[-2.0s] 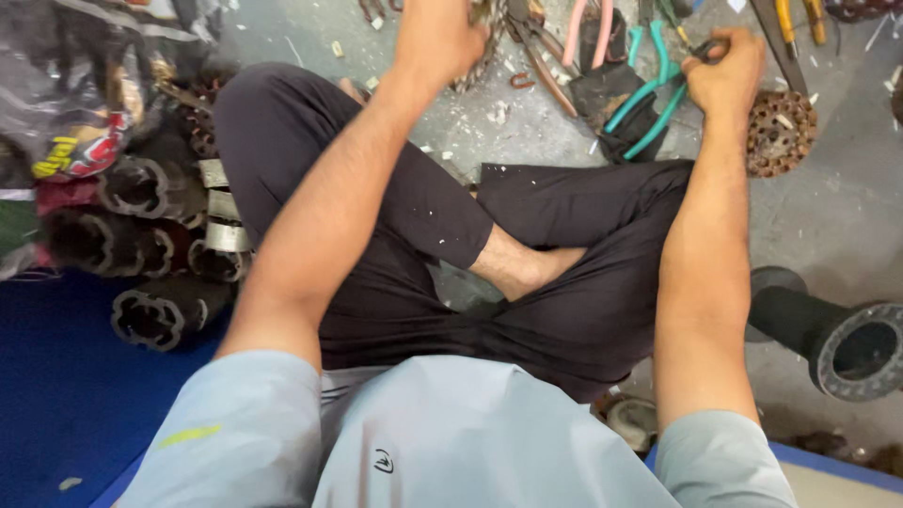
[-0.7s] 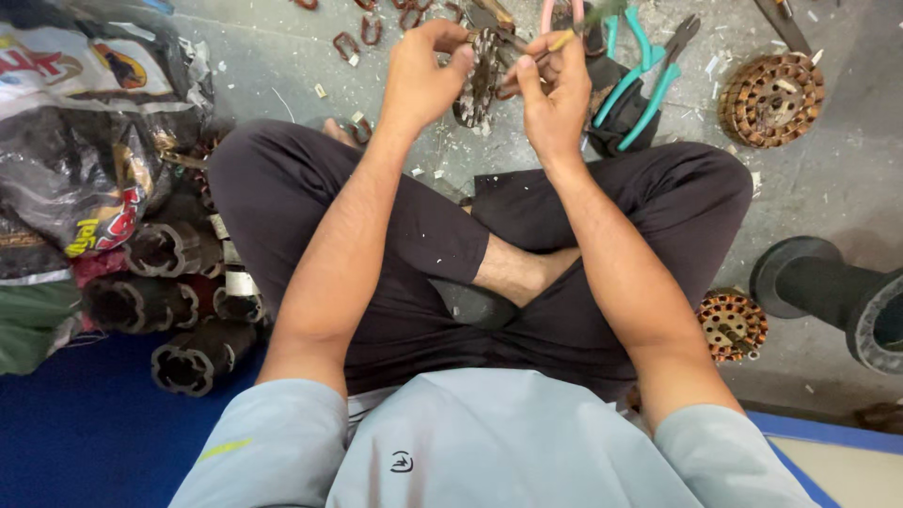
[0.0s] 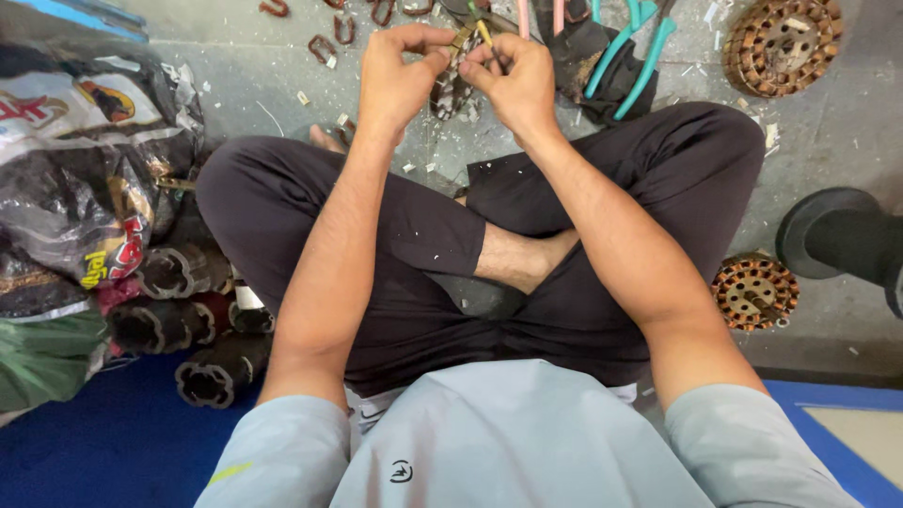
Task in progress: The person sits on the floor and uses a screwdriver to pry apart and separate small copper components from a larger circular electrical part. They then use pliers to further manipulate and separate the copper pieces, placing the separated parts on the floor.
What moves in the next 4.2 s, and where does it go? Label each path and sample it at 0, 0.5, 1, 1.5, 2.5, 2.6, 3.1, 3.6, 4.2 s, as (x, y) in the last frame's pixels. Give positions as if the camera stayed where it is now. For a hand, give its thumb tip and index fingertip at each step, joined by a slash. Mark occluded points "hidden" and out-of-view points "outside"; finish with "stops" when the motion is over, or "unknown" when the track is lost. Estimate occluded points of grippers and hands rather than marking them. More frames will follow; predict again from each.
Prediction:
left hand: (443, 51)/(446, 32) (439, 45)/(443, 26) (458, 63)/(461, 43) (460, 59)/(462, 46) (461, 58)/(461, 46) (461, 59)/(460, 46) (460, 59)/(460, 38) (456, 51)/(461, 35) (445, 46)/(451, 27)
right hand: (464, 67)/(475, 64) (475, 68)/(483, 68) (495, 55)/(491, 50) (478, 56)/(488, 49) (479, 52)/(492, 55) (480, 53)/(491, 52) (486, 51)/(494, 41) (477, 49)/(490, 39) (491, 51)/(501, 44)

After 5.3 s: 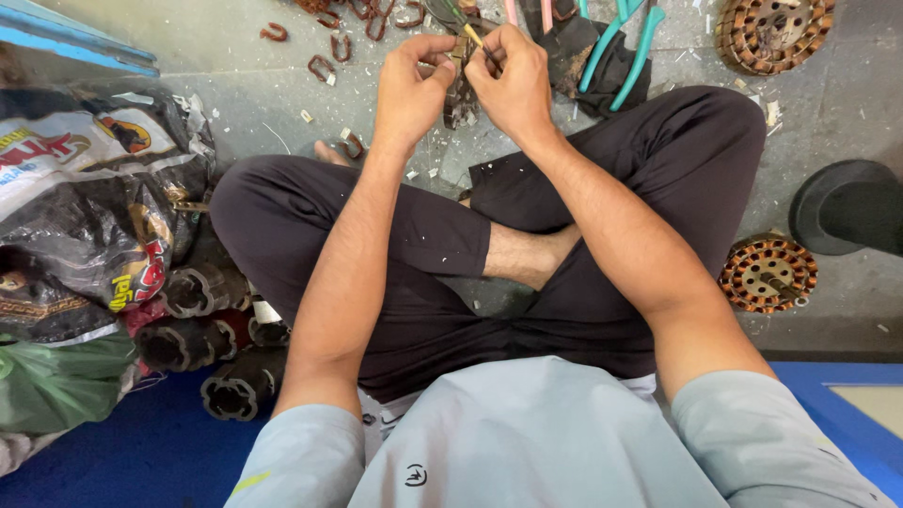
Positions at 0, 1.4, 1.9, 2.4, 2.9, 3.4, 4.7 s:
green-handled screwdriver with yellow collar: (471, 34) (516, 12) hidden hidden hidden hidden hidden
left hand: (450, 66)/(454, 42) (430, 63)/(414, 34) (434, 54)/(438, 44) (434, 56)/(422, 67) (436, 57)/(426, 70) (437, 59)/(429, 58) (440, 55)/(429, 52)
right hand: (475, 53)/(485, 56) (506, 21)/(500, 28) (499, 41)/(494, 37) (500, 47)/(523, 66) (491, 46)/(508, 67) (490, 46)/(503, 55) (501, 40)/(491, 41)

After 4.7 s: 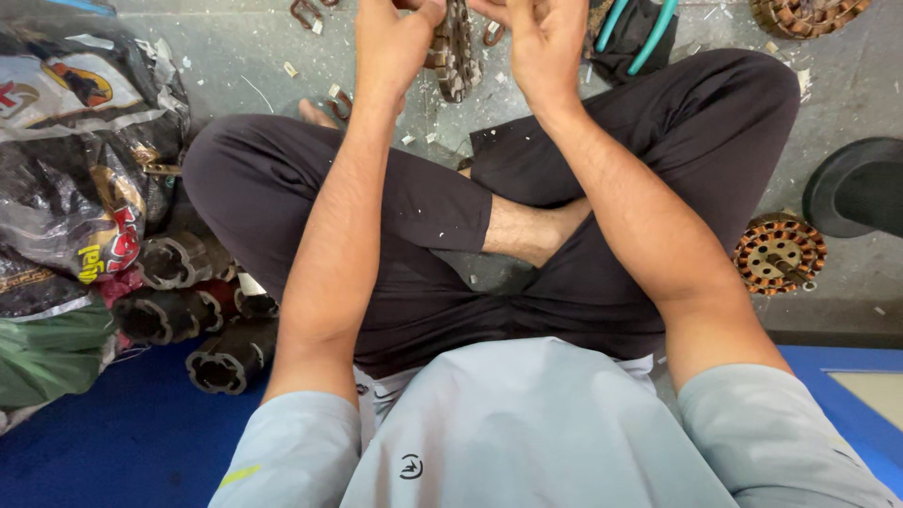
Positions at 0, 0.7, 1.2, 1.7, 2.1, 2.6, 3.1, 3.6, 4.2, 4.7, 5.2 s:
slotted circular metal stator, partly stripped: (451, 48) (448, 49) (450, 50) (462, 51) (462, 49) (464, 51) (467, 52) (469, 54) (473, 50) (465, 64) (456, 60)
left hand: outside outside outside (455, 11)/(447, 1) (447, 27)/(444, 17) unknown
right hand: outside outside (480, 9)/(475, 4) outside outside/(502, 21) (508, 7)/(513, 32) (498, 10)/(502, 36) (505, 6)/(507, 21) outside/(504, 6) (490, 10)/(489, 16) (506, 13)/(506, 4)

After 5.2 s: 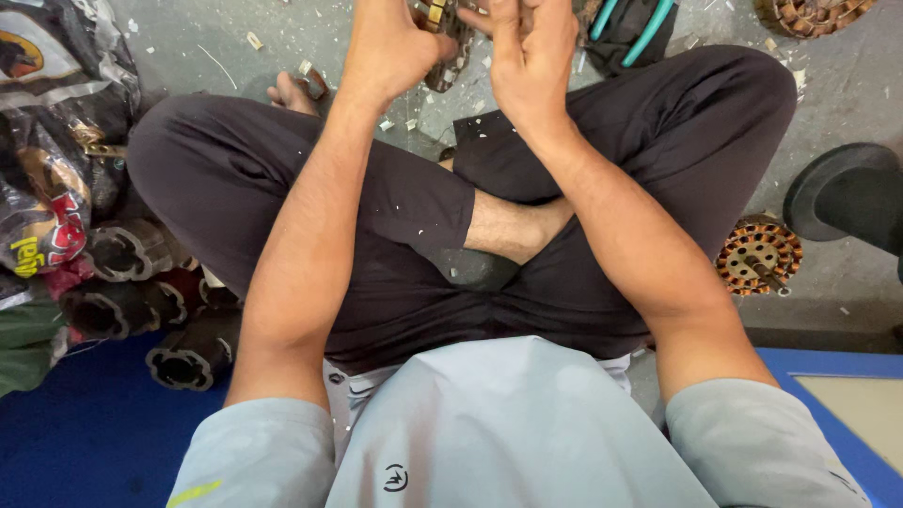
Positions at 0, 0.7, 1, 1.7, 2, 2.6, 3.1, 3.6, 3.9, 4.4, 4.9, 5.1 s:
slotted circular metal stator, partly stripped: (444, 40) (460, 40) (461, 37) (461, 41) (452, 45) (459, 45) (461, 47) (450, 50) stops
left hand: (450, 42)/(430, 22) (458, 10)/(459, 5) (459, 7)/outside (467, 12)/(464, 6) (458, 18)/(453, 8) (464, 7)/(457, 4) (472, 15)/outside (442, 18)/(421, 9) (444, 14)/(425, 10) (443, 14)/(425, 13) (444, 13)/(428, 11) (450, 15)/(433, 3)
right hand: outside outside/(523, 1) outside outside/(505, 4) outside outside/(517, 2) outside/(505, 5) outside outside outside outside outside

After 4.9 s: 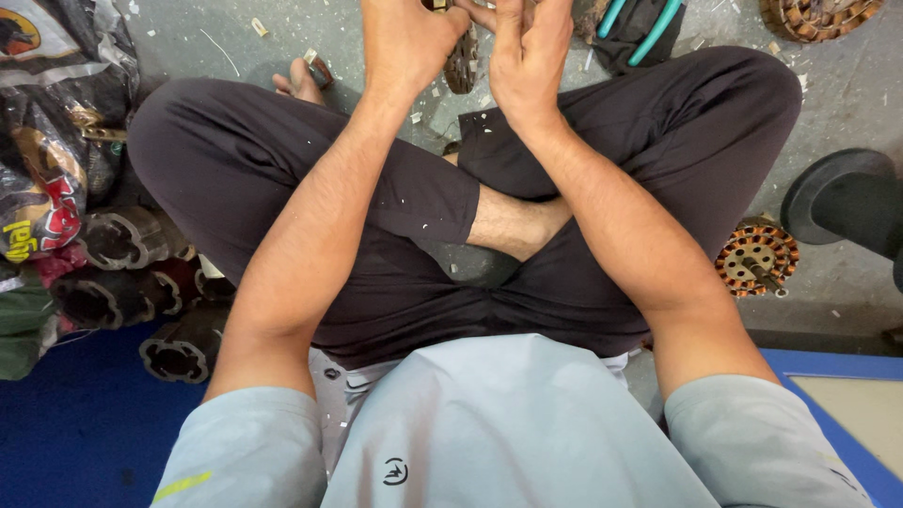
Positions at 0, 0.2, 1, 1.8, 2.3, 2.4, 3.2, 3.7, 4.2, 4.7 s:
slotted circular metal stator, partly stripped: (459, 42) (459, 41) (459, 46) (458, 46) (459, 48) (458, 47) (455, 32) (450, 30) (457, 25) (462, 19)
left hand: (456, 5)/(440, 2) (462, 7)/outside (460, 15)/outside (459, 17)/outside (463, 22)/outside (460, 21)/outside (464, 11)/outside (463, 3)/outside (459, 9)/outside (458, 12)/outside

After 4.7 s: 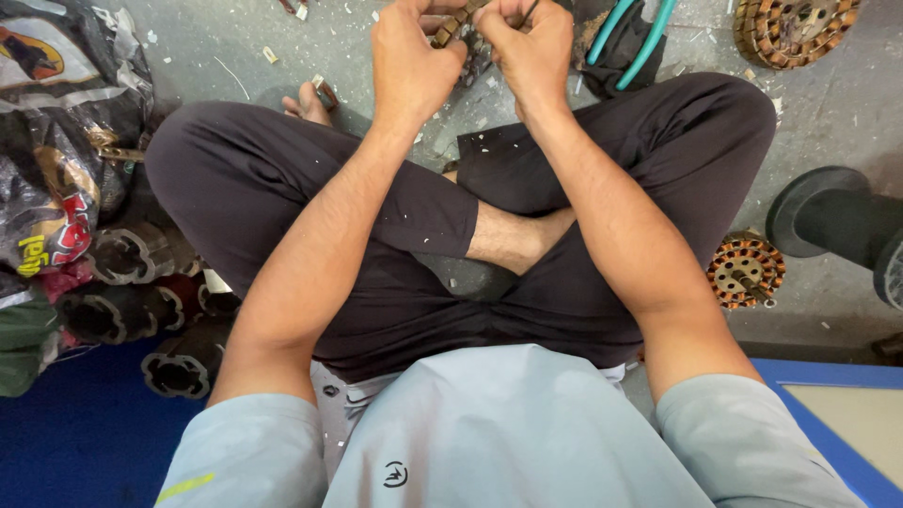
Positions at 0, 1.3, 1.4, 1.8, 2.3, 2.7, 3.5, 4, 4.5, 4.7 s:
green-handled screwdriver with yellow collar: (531, 10) (518, 12) (521, 12) (507, 10) (487, 1) (495, 7) (492, 3) (525, 7) (502, 2) (506, 1)
left hand: (457, 41)/outside (447, 32)/(429, 2) (445, 27)/(425, 1) (456, 26)/(444, 8) (470, 21)/(461, 1) (472, 27)/outside (466, 35)/(457, 10) (463, 36)/(440, 13) (468, 37)/(458, 18) (469, 38)/(458, 6)
right hand: (481, 12)/(484, 24) (484, 25)/(491, 32) (487, 26)/(496, 27) (465, 24)/(477, 16) (477, 8)/(490, 11) (483, 12)/(498, 9) (478, 11)/(487, 15) (496, 13)/(504, 10) (482, 14)/(495, 21) (488, 16)/(503, 20)

